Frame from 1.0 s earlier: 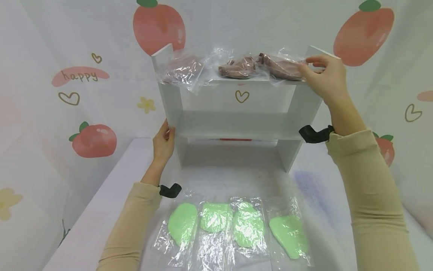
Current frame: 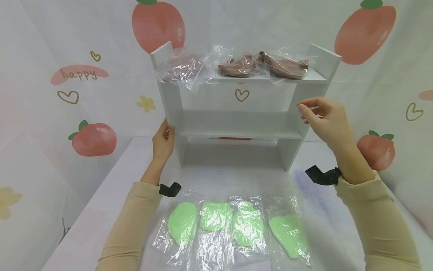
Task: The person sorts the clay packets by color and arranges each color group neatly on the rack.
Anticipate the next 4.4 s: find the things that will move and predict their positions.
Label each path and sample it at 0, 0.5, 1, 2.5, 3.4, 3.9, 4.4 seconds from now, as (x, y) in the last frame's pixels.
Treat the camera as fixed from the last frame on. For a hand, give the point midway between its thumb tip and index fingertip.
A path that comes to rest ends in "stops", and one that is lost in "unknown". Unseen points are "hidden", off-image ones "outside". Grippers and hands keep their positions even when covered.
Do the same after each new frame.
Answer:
green clay packet: (289, 234) (289, 234) (289, 234) (289, 234) (288, 233) (284, 223) (283, 218)
right hand: (297, 106) (283, 133) (278, 163) (284, 207) (281, 209) (277, 197) (278, 196)

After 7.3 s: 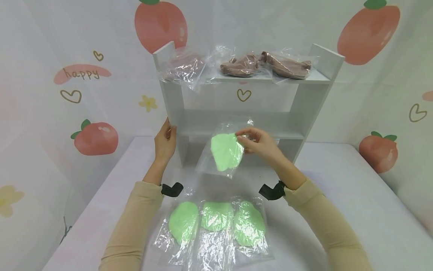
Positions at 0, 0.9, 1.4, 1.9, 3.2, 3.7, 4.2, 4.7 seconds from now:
green clay packet: (227, 151) (210, 136) (204, 128) (199, 125) (195, 123) stops
right hand: (234, 138) (215, 131) (211, 123) (203, 123) (203, 123) (212, 131) (223, 151) (239, 175)

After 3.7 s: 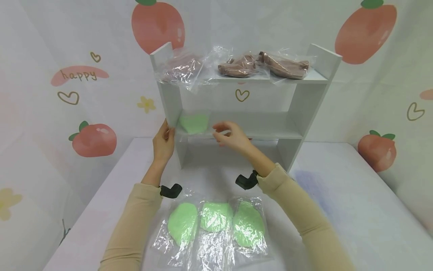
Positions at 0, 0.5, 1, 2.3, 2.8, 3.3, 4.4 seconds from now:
green clay packet: (249, 225) (249, 225) (249, 225) (249, 225) (248, 225) (249, 223) (250, 198)
right hand: (210, 131) (221, 152) (238, 175) (247, 211) (246, 215) (246, 213) (252, 188)

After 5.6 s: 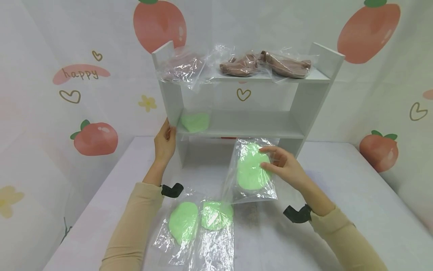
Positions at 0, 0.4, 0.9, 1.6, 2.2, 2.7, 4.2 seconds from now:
green clay packet: (253, 169) (252, 158) (248, 144) (241, 135) (234, 128) (230, 125) (222, 124)
right hand: (259, 159) (260, 147) (257, 137) (249, 129) (239, 125) (236, 122) (235, 123)

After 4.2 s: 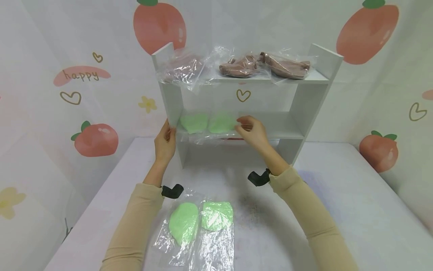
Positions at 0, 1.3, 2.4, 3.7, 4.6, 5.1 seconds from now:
green clay packet: (217, 218) (217, 218) (217, 218) (219, 208) (228, 181) (241, 168)
right hand: (235, 123) (229, 192) (222, 211) (222, 202) (236, 178) (250, 166)

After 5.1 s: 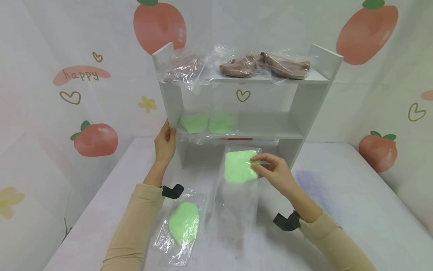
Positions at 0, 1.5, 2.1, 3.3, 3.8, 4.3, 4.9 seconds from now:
green clay packet: (241, 168) (266, 133) (266, 125) (252, 120) stops
right hand: (250, 166) (278, 128) (272, 124) (262, 124) (262, 121) (265, 129) (243, 160)

